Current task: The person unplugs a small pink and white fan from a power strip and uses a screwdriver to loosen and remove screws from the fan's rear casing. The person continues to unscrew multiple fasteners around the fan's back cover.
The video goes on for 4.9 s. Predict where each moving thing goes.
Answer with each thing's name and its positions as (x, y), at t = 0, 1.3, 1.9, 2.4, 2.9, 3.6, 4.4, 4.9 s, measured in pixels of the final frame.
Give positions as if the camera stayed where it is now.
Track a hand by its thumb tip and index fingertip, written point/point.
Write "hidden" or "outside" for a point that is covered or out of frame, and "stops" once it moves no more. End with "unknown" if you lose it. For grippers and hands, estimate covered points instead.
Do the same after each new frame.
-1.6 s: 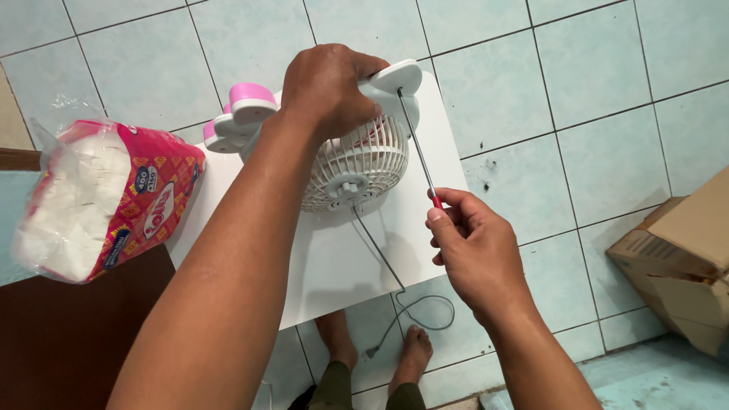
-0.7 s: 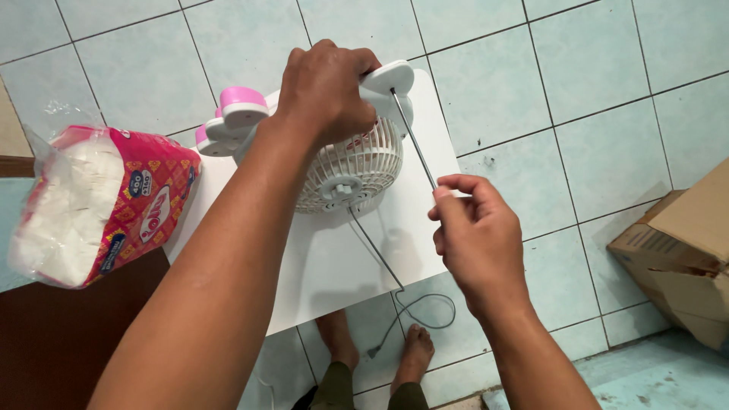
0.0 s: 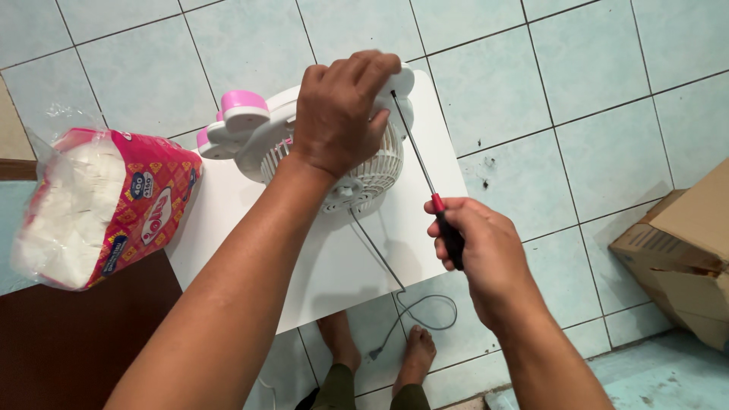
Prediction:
small pink and white fan: (327, 155) (329, 156) (329, 156) (330, 154) (329, 153) (327, 152) (329, 145) (331, 141)
red and black screwdriver: (436, 199) (446, 197) (448, 204) (451, 252) (443, 266) (446, 268) (432, 253) (428, 243)
small metal screw: (393, 92) (396, 92) (394, 93) (411, 171) (409, 205) (410, 211) (421, 188) (425, 186)
left hand: (384, 108)/(395, 69) (390, 102)/(387, 58) (389, 102)/(384, 57) (386, 103)/(390, 103) (384, 102)/(389, 104) (385, 101)/(389, 101) (391, 100)/(393, 100) (393, 102)/(396, 99)
right hand: (443, 206)/(427, 209) (449, 214)/(451, 210) (450, 221)/(445, 215) (452, 265)/(445, 263) (445, 276)/(437, 279) (458, 274)/(451, 281) (427, 264)/(437, 263) (421, 194)/(429, 185)

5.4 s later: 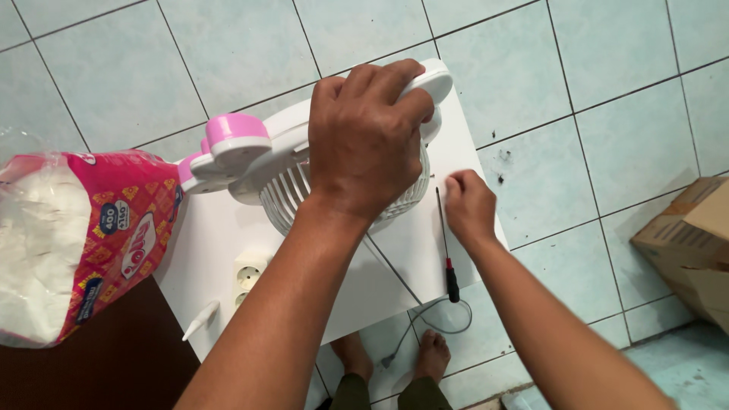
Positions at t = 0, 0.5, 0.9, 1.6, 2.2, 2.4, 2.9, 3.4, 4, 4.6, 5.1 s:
small pink and white fan: (335, 165) (337, 169) (346, 172) (361, 163) (361, 163) (360, 163) (359, 165) (361, 165) (361, 164) (365, 165) (368, 165)
red and black screwdriver: (448, 261) (450, 261) (460, 302) (529, 258) (517, 241) (516, 242) (524, 243) (509, 240) (501, 242) (505, 243) (515, 242)
left hand: (408, 119)/(419, 118) (412, 119)/(421, 65) (404, 127)/(390, 81) (413, 112)/(383, 69) (415, 112)/(388, 71) (415, 112)/(389, 71) (412, 116)/(389, 74) (412, 117)/(388, 77) (413, 117)/(386, 79) (417, 119)/(391, 79) (419, 117)/(396, 77)
right hand: (448, 182)/(451, 184) (447, 295)/(459, 292) (465, 336)/(462, 320) (508, 292)/(500, 267) (502, 274)/(481, 259) (500, 254)/(463, 251) (480, 254)/(475, 240) (467, 237)/(452, 230) (471, 242)/(452, 259) (470, 242)/(462, 267) (480, 231)/(472, 262)

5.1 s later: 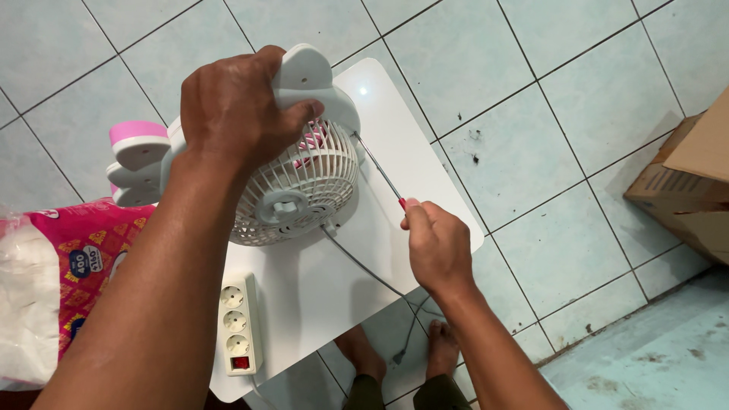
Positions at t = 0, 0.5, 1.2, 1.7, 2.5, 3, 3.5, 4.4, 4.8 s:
right hand: (409, 203)/(411, 234) (402, 216)/(415, 228) (407, 208)/(414, 234) (396, 212)/(406, 229) (397, 214)/(415, 219) (403, 220)/(419, 228) (408, 230)/(414, 234) (417, 219)/(426, 206) (408, 209)/(403, 236)

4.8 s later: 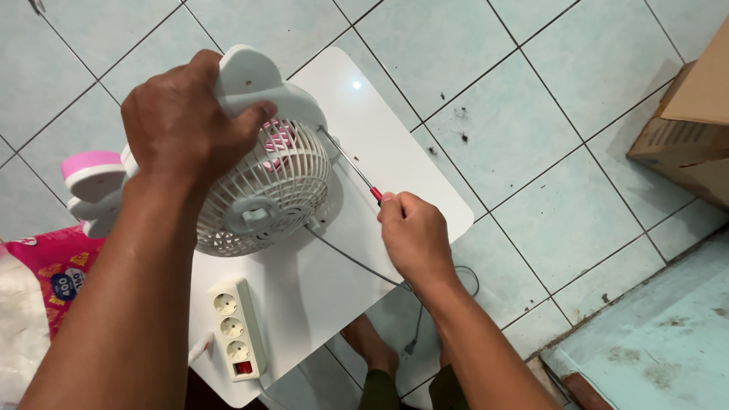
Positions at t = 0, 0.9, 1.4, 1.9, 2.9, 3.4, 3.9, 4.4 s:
red and black screwdriver: (376, 192) (383, 190) (382, 191) (385, 191) (382, 195) (385, 199) (385, 205) (385, 206)
left hand: (268, 111)/(227, 80) (269, 113)/(226, 83) (270, 114)/(228, 87) (272, 115)/(228, 87) (272, 118)/(229, 90) (273, 118)/(229, 90) (278, 121)/(234, 92) (281, 121)/(239, 91)
right hand: (387, 200)/(386, 227) (393, 194)/(401, 218) (378, 204)/(401, 212) (384, 200)/(406, 200) (373, 201)/(398, 210) (380, 215)/(400, 222) (391, 216)/(389, 229) (384, 220)/(389, 231)

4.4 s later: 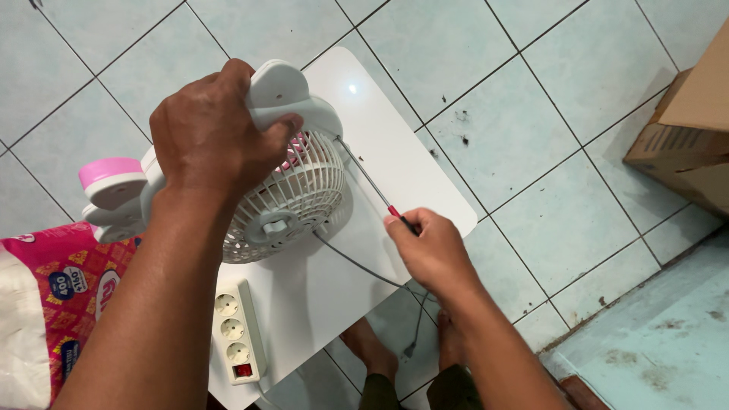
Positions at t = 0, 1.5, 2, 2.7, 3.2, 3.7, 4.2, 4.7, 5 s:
red and black screwdriver: (392, 210) (400, 212) (399, 217) (400, 219) (395, 215) (395, 200) (408, 190) stops
left hand: (292, 123)/(251, 93) (300, 136)/(261, 107) (300, 139)/(262, 110) (300, 138)/(264, 108) (300, 129)/(257, 100) (288, 116)/(251, 82) (291, 115)/(246, 86) stops
right hand: (391, 224)/(395, 235) (408, 221)/(399, 233) (391, 230)/(414, 230) (395, 232)/(399, 225) (406, 239)/(393, 212) (400, 213)/(423, 227) (415, 210)/(423, 200) (444, 196)/(428, 208) (415, 216)/(423, 207)

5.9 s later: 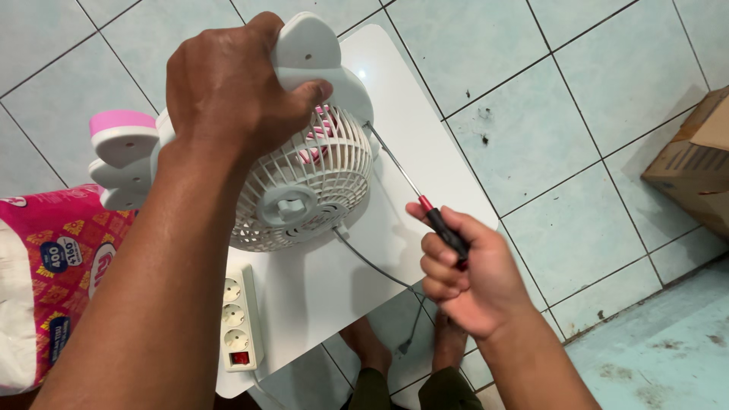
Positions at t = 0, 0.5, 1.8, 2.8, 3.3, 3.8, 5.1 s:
small pink and white fan: (282, 155) (285, 156) (282, 156) (280, 155) (278, 154) (275, 148) (267, 161)
red and black screwdriver: (424, 202) (425, 193) (433, 196) (435, 203) (439, 204) (438, 203) (410, 195)
left hand: (324, 91)/(279, 56) (322, 94)/(278, 59) (321, 93)/(277, 58) (318, 94)/(274, 57) (317, 93)/(271, 57) (314, 85)/(281, 46) (292, 95)/(273, 66)
right hand: (448, 211)/(416, 212) (431, 217)/(431, 199) (443, 211)/(447, 215) (439, 224)/(450, 211) (444, 223)/(455, 212) (442, 220)/(453, 210) (413, 218)/(428, 200)

